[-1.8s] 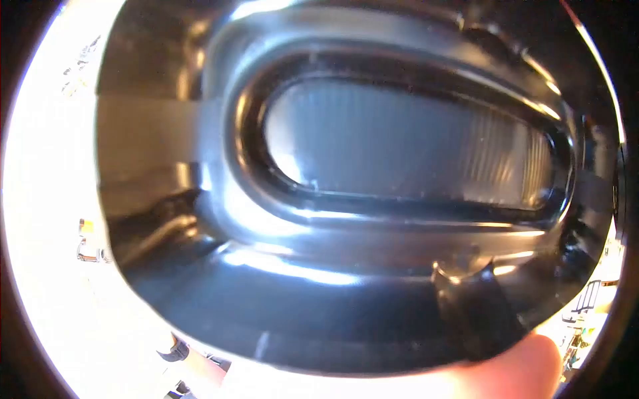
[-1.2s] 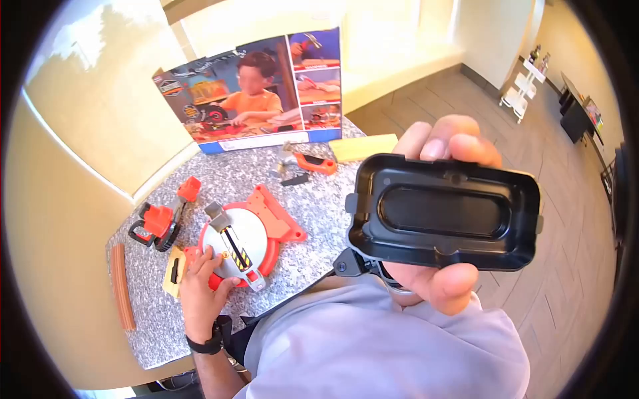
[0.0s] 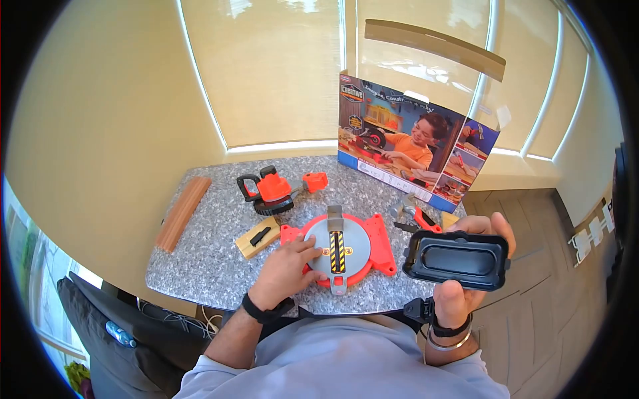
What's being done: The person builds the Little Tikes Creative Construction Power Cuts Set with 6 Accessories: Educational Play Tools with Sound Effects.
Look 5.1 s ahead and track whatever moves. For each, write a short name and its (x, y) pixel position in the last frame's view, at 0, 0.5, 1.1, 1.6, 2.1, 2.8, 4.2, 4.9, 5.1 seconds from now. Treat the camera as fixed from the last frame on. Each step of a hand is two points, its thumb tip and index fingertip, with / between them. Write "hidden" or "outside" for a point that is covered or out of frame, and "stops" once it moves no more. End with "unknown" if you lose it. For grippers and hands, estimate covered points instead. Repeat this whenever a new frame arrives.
black plastic cover: (456, 260) (391, 375) (295, 358) (245, 316) (259, 320) stops
small black saw fence piece: (260, 236) (260, 236) (260, 236) (260, 236) (260, 236) (284, 292) (323, 294) (323, 288) (323, 289)
left hand: (322, 276)/(319, 250) (329, 308)/(333, 282) (305, 333)/(277, 299) (250, 313)/(233, 298) (265, 308)/(250, 293) (289, 308)/(283, 298) (316, 297)/(321, 295) (314, 291)/(319, 287) (315, 293)/(318, 289)
right hand: (442, 287)/(497, 209) (370, 353)/(399, 326) (359, 345)/(361, 324) (407, 339)/(416, 329) (404, 341)/(411, 333) stops

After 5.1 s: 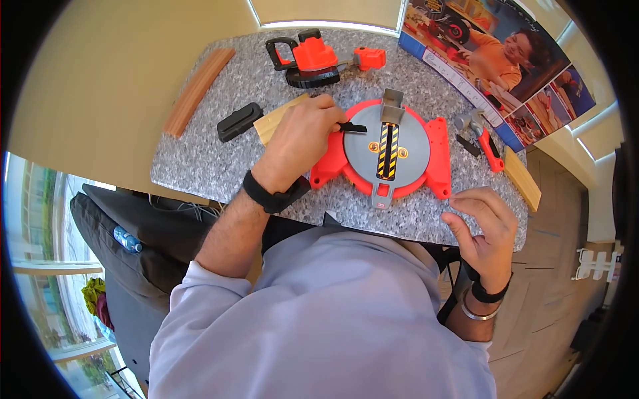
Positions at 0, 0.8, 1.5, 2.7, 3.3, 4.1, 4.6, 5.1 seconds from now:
small black saw fence piece: (347, 127) (347, 121) (347, 113) stops
small black saw fence piece: (467, 146) (467, 146) (467, 130) (427, 118) (426, 120) (424, 120) stops
red and black toy saw head: (315, 59) (315, 59) (315, 59) (315, 59) (315, 59) (315, 59) (315, 59) (323, 24)
right hand: (441, 213)/(456, 203) (438, 191)/(450, 179) (471, 140)/(471, 125) (440, 119)/(434, 108) (444, 121)/(438, 116) (441, 119)/(437, 117) (437, 117)/(435, 116) (433, 124)/(435, 118)

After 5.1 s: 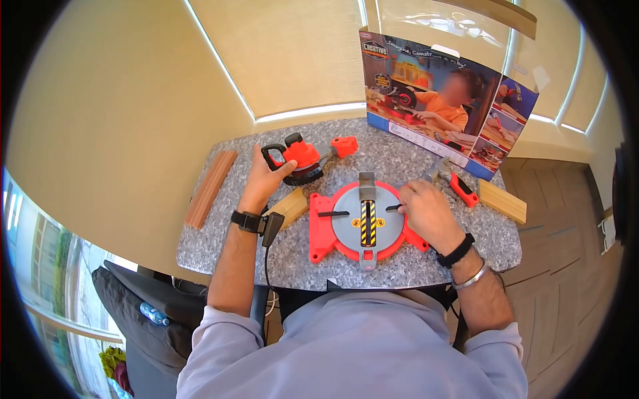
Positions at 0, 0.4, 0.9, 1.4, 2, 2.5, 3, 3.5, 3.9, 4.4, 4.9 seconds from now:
red and gray toy saw base: (367, 221) (370, 224) (359, 220) (363, 233) stops
small black saw fence piece: (333, 213) (339, 207) (351, 187) hidden hidden hidden hidden hidden hidden hidden hidden
small black saw fence piece: (396, 207) (400, 215) (383, 234) (373, 249) stops
red and black toy saw head: (302, 159) (305, 165) (297, 156) (320, 174) (366, 199) (370, 188) (367, 195) (362, 200) (360, 201) (366, 196) (364, 201)
left hand: (292, 158)/(259, 141) (287, 161)/(271, 150) (273, 136)/(273, 140) (301, 200)/(276, 201) (330, 241)/(340, 233) (353, 197)/(363, 139) (366, 252)/(367, 140) (370, 234)/(343, 144) (363, 234)/(331, 148) (376, 228)/(355, 144) (373, 235)/(344, 149)
right hand: (403, 205)/(404, 200) (405, 217)/(411, 206) (380, 242)/(390, 236) (399, 216)/(407, 192) (392, 200)/(383, 161) (390, 185)/(390, 158) (389, 199)/(384, 171) (390, 200)/(383, 176) (392, 197)/(380, 174) (388, 199)/(383, 171) (389, 200)/(380, 177)

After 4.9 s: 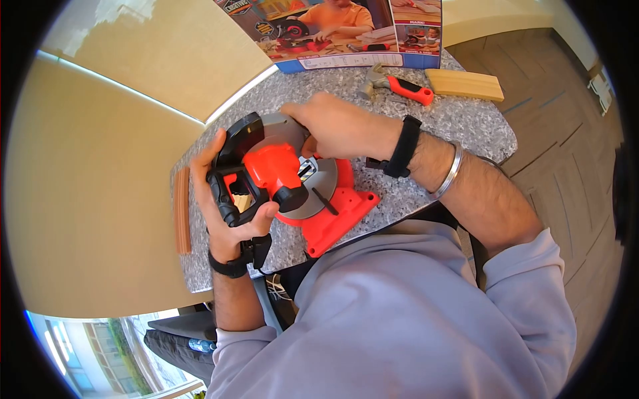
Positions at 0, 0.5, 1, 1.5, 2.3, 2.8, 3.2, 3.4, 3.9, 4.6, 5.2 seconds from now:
red and gray toy saw base: (313, 188) (313, 188) (313, 188) (313, 188) (313, 188) (298, 193) (301, 187) (301, 183) (319, 162) (309, 179) (312, 175)
small black saw fence piece: hidden hidden hidden hidden hidden hidden hidden hidden (286, 167) (280, 180) (281, 177)
small black saw fence piece: (324, 200) (324, 200) (324, 200) (324, 200) (324, 200) (328, 208) (334, 203) (336, 186) (347, 130) (336, 143) (313, 154)
red and black toy saw head: (270, 167) (273, 161) (275, 162) (277, 161) (274, 169) (287, 159) (293, 154) (296, 145) (320, 114) (310, 131) (284, 144)
light toy wood block: (243, 201) (243, 201) (243, 201) (243, 201) (243, 201) (243, 201) (243, 201) (243, 201) (243, 201) (243, 207) (281, 208)
left hand: (280, 203)/(217, 129) (284, 194)/(224, 121) (284, 198)/(228, 129) (283, 199)/(228, 130) (277, 217)/(209, 141) (262, 197)/(248, 165) (275, 185)/(270, 156) (277, 187)/(268, 160) (293, 219)/(279, 196) (252, 220)/(233, 200) (286, 231)/(255, 194)
right hand: (315, 145)/(291, 126) (317, 145)/(294, 127) (317, 144)/(296, 130) (315, 149)/(297, 130) (309, 151)/(286, 124) (330, 226)/(327, 182) (328, 218)/(326, 192) (335, 199)/(330, 181) (361, 128)/(353, 111) (340, 143)/(334, 131) (336, 149)/(336, 135)

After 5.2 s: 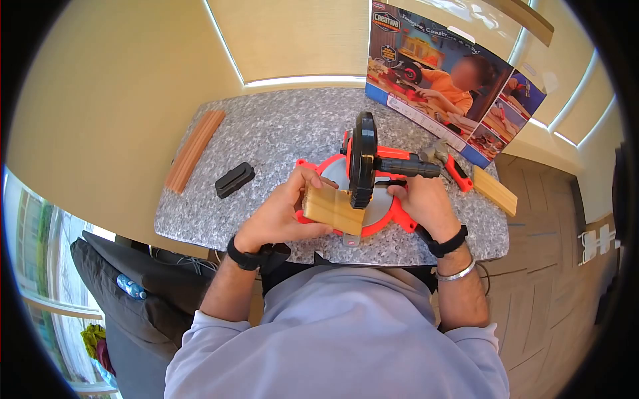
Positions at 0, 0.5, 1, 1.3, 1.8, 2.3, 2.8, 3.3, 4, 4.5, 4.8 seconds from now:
light toy wood block: (333, 208) (349, 196) stops
left hand: (330, 231)/(323, 185) (337, 215)/(328, 185) (342, 215)/(341, 180) (333, 216)/(334, 173) (324, 216)/(320, 169) (326, 215)/(320, 171) (329, 216)/(317, 169) stops
right hand: (393, 186)/(399, 176) (391, 186)/(397, 175) (387, 183)/(403, 190) (387, 194)/(402, 178) (364, 225)/(397, 175) (369, 228)/(397, 175) (364, 227)/(397, 173) (370, 226)/(393, 173) (376, 222)/(405, 173) stops

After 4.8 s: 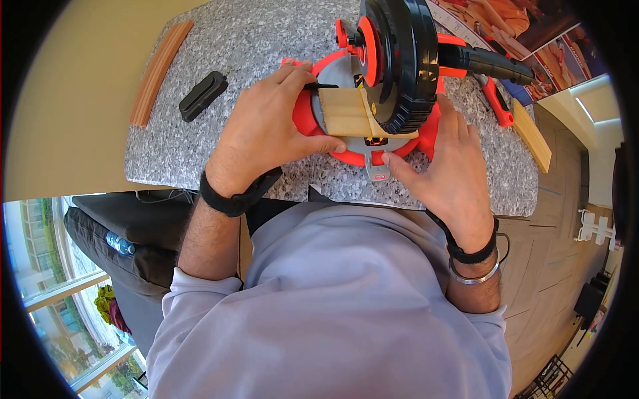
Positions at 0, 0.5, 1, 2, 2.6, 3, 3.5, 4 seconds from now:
red and black toy saw head: (407, 58) (407, 58) (407, 58) (407, 58) (407, 58) (407, 58) (395, 61) (400, 90)
left hand: (335, 144)/(311, 76) (336, 145)/(311, 70) (340, 146)/(316, 70) (351, 132)/(327, 78) (351, 133)/(327, 79) (351, 130)/(329, 75) (348, 131)/(326, 82) (349, 130)/(326, 82)
right hand: (400, 156)/(442, 94) (400, 154)/(443, 95) (398, 152)/(442, 93) (409, 132)/(421, 81) (410, 130)/(421, 85) (413, 131)/(426, 83) (382, 155)/(436, 58) (385, 189)/(435, 126)

